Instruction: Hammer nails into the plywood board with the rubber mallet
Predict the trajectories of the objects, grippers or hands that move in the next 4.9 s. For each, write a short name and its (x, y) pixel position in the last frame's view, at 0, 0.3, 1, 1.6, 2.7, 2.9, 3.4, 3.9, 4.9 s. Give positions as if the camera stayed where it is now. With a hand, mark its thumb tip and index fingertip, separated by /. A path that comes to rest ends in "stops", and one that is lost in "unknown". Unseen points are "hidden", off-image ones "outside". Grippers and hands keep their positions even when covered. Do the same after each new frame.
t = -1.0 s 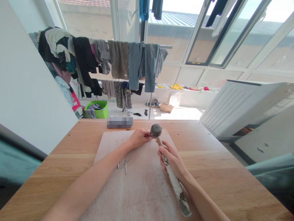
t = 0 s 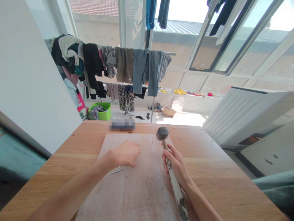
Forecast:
rubber mallet with worn white handle: (171, 168) (171, 168) (170, 168) (170, 168) (158, 169) stops
left hand: (133, 161)/(132, 162) (144, 150)/(146, 149) (144, 144)/(146, 144) (145, 143)/(148, 142) (146, 142)/(147, 143) stops
right hand: (163, 149)/(161, 146) (163, 149)/(161, 146) (163, 149)/(160, 145) (163, 148)/(160, 145) (152, 149)/(150, 147) stops

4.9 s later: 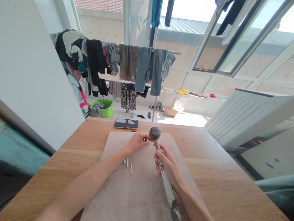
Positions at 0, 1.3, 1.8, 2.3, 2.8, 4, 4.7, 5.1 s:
left hand: (148, 142)/(150, 143) (146, 144)/(150, 141) (146, 139)/(147, 139) (144, 140)/(146, 139) (143, 141)/(147, 139) (141, 144)/(143, 142) (124, 162)/(128, 160) (123, 164)/(127, 161)

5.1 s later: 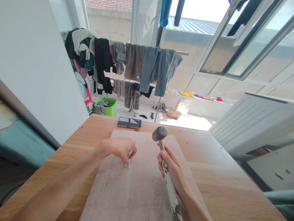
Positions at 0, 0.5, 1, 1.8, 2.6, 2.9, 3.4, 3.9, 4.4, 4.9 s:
rubber mallet with worn white handle: (166, 169) (166, 169) (166, 169) (168, 167) (150, 167) (150, 168) (152, 167) (154, 171) (162, 170) (158, 178)
silver nail: (126, 163) (135, 150) (142, 139) stops
silver nail: hidden (130, 165) (130, 165) (130, 165) (130, 165) (130, 165) (130, 165) (130, 165) (134, 145) (135, 137)
left hand: (125, 163)/(129, 160) (128, 168)/(131, 165) (142, 143)/(143, 141) (141, 140)/(142, 140) (139, 140)/(142, 137) (139, 141)/(142, 137) (142, 142)/(143, 134) (128, 170)/(129, 164) (132, 150)/(134, 148) (136, 139)/(138, 138)
right hand: (161, 150)/(158, 150) (161, 150)/(158, 148) (161, 150)/(157, 148) (161, 145)/(158, 146) (145, 149)/(143, 149) (144, 149)/(142, 148) (146, 148)/(145, 148) (148, 150)/(151, 156) (150, 155)/(155, 164) (150, 168)/(149, 170)

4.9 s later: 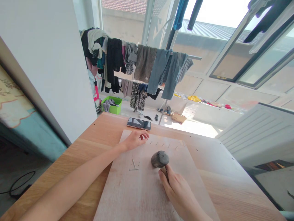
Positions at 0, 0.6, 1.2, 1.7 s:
rubber mallet with worn white handle: (169, 182) (171, 177) (159, 168) (155, 169)
right hand: (161, 171)/(159, 173) (159, 159)/(159, 167) (153, 143)/(150, 147) (151, 145)/(150, 152)

